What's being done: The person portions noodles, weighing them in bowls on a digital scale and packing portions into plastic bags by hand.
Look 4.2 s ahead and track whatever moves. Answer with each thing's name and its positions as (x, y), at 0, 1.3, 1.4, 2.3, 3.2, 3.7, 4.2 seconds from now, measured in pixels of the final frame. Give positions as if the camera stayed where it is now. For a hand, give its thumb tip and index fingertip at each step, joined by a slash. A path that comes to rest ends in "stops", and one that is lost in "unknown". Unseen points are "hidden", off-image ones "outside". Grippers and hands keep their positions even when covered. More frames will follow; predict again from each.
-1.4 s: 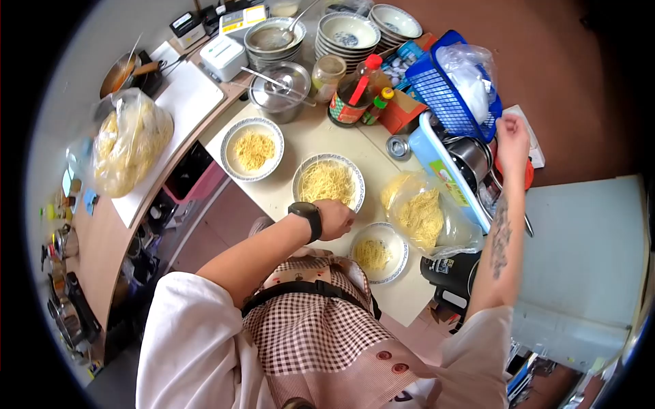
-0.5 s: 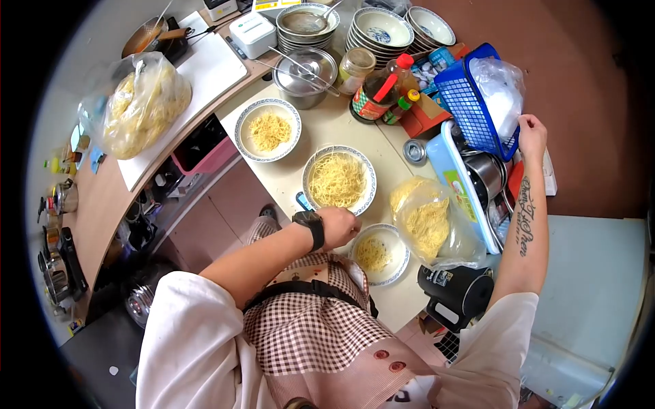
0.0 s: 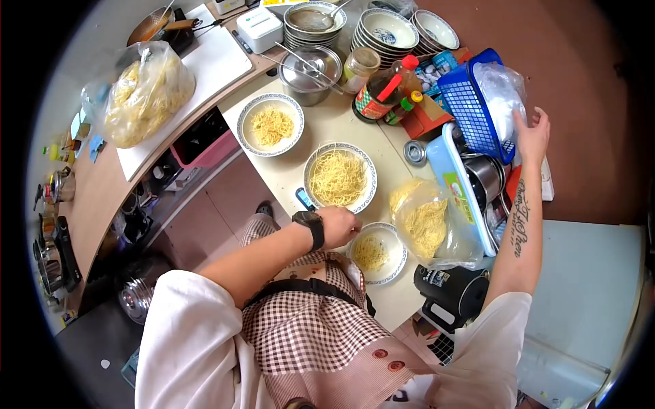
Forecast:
small clear plastic bag: (515, 115) (421, 221) (409, 222) (432, 201) (384, 169) (313, 197) (260, 205)
left hand: (354, 233)/(353, 232) (427, 202)/(413, 205) (418, 204)/(395, 212) (397, 182)/(377, 187) (366, 189)/(357, 188) (283, 186)/(293, 174) (243, 175)/(245, 175)
right hand: (527, 109)/(535, 109) (427, 207)/(429, 202) (419, 209)/(416, 209) (468, 206)/(474, 199) (433, 148)/(440, 115) (332, 224)/(329, 220) (328, 191)/(322, 162)

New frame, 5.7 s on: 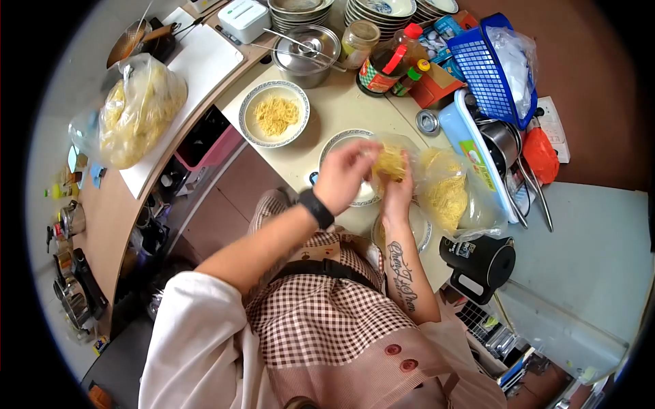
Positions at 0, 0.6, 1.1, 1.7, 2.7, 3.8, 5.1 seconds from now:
small clear plastic bag: (391, 164) (368, 169) (355, 175) (310, 108) (376, 211) (359, 195) (116, 136)
portion of yellow noodles: (389, 164) (361, 169) (352, 183) (304, 119) (371, 214) (344, 206) (116, 147)
left hand: (373, 157)/(378, 151) (363, 146)/(371, 136) (368, 146)/(364, 147) (310, 85)/(315, 85) (412, 172)/(443, 159) (398, 138)/(398, 159) (108, 121)/(111, 107)
right hand: (383, 168)/(400, 152) (405, 175)/(414, 171) (380, 210)/(385, 202) (339, 208)/(354, 200) (385, 169)/(380, 154) (408, 149)/(416, 154) (277, 181)/(279, 203)

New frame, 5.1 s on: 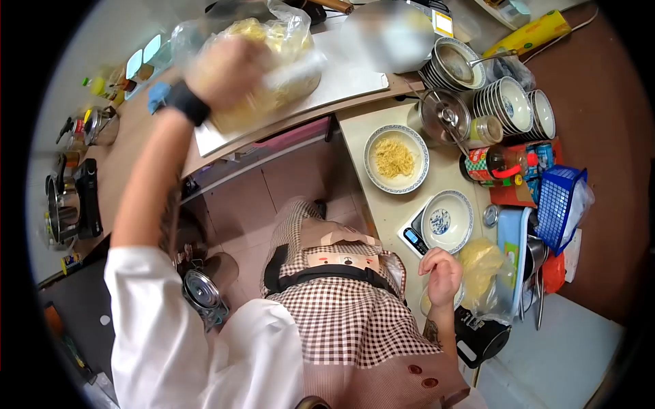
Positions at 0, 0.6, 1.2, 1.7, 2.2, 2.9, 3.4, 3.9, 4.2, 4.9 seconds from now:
small clear plastic bag: (256, 94) (269, 65) hidden hidden hidden hidden hidden hidden hidden hidden
open plastic bag of loose noodles: (485, 276) (485, 276) (485, 276) (485, 276) (489, 278) (503, 288) (497, 287) stops
large handful of yellow noodles: hidden hidden hidden hidden (485, 281) (496, 289) (491, 285) (494, 288) (499, 296) (529, 321)
left hand: (255, 69)/(264, 53) (296, 36)/(291, 19) (267, 10)/(268, 14) (472, 286)/(474, 285) (477, 318)/(477, 317) (496, 296)/(499, 287) (487, 275)/(491, 267) (487, 262)/(484, 258) (490, 287)/(487, 272) (473, 265)/(472, 259)
right hand: (440, 258)/(425, 270) (412, 275)/(413, 281) (434, 282)/(435, 285) (499, 291)/(499, 288) (488, 283)/(490, 281) (508, 297)/(510, 290) (500, 289)/(502, 284) (511, 299)/(510, 289) (518, 299)/(518, 291) (548, 332)/(550, 317)

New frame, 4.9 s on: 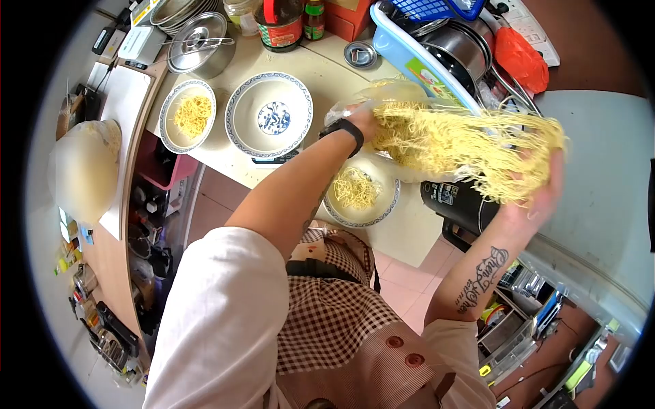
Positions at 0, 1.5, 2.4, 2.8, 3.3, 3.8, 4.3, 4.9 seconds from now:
open plastic bag of loose noodles: (397, 128) (399, 135) (185, 176) (185, 176) (185, 176) (185, 176) (309, 136) (357, 132)
large handful of yellow noodles: (501, 153) (583, 233) (270, 115) stops
small clump of yellow noodles: (354, 187) (354, 187) (354, 187) (352, 194) (307, 106) (260, 112) hidden hidden
left hand: (368, 126)/(367, 119) (376, 129)/(376, 115) (265, 209)/(268, 203) (267, 212)/(269, 207) (265, 216)/(266, 210) (272, 211)/(275, 207) (314, 210)/(317, 204) (362, 172)/(363, 167)
right hand: (560, 156)/(543, 124) (629, 247)/(632, 217) (334, 190)/(344, 179) (354, 200)/(354, 183) (277, 119)/(284, 103) (397, 135)/(402, 135) (409, 145)/(411, 146) (397, 139)/(410, 121)

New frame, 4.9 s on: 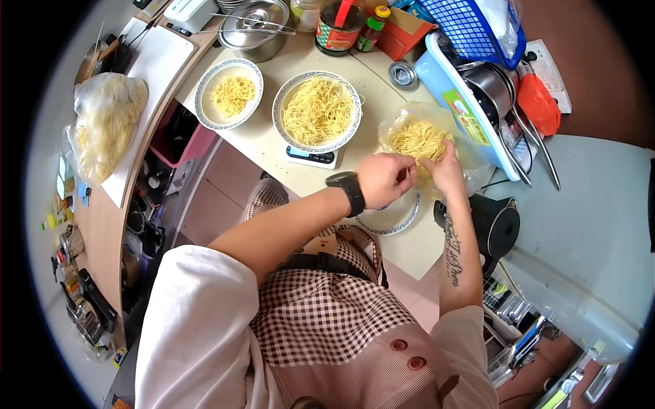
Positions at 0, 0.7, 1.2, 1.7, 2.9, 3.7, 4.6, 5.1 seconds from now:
open plastic bag of loose noodles: (427, 145) (451, 149) (443, 146) (441, 148) (409, 137) (426, 149) (435, 151) (436, 151)
pinch of yellow noodle strands: hidden (440, 156) (440, 163) (456, 176) hidden hidden hidden hidden
left hand: (409, 180)/(410, 176) (429, 162)/(425, 151) (426, 164)/(423, 156) (421, 149)/(416, 147) (360, 198)/(364, 190) (416, 218)/(420, 218) (419, 139)/(419, 135) (425, 129)/(425, 130)
right hand: (429, 157)/(442, 144) (440, 162)/(450, 148) (442, 168)/(446, 162) (461, 181)/(461, 181) (243, 90)/(251, 81) (421, 169)/(436, 160) (443, 154)/(453, 150) (434, 149)/(435, 150)

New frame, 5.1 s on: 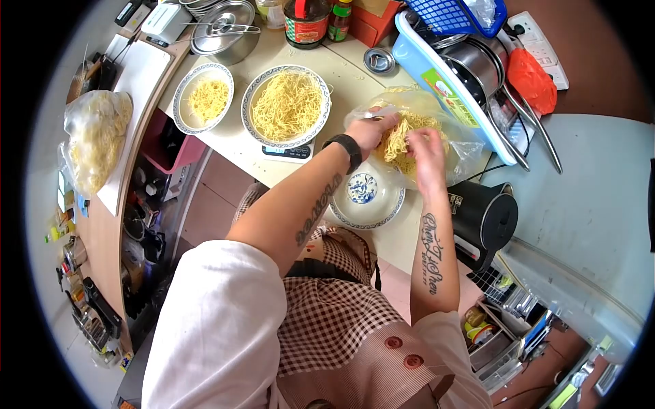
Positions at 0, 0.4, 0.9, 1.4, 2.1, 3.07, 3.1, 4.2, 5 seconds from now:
small handful of yellow noodles: (407, 140) (426, 143) (515, 162) (614, 153) hidden hidden hidden hidden hidden
left hand: (398, 113)/(400, 114) (415, 143)/(400, 129) (389, 133)/(383, 133) (386, 174)/(397, 150) (296, 218)/(302, 211) (287, 222)/(291, 217) (290, 222)/(295, 217) (333, 208)/(335, 202) (331, 204)/(335, 197)
right hand: (409, 133)/(412, 134) (444, 134)/(442, 129) (547, 144)/(548, 136) unknown

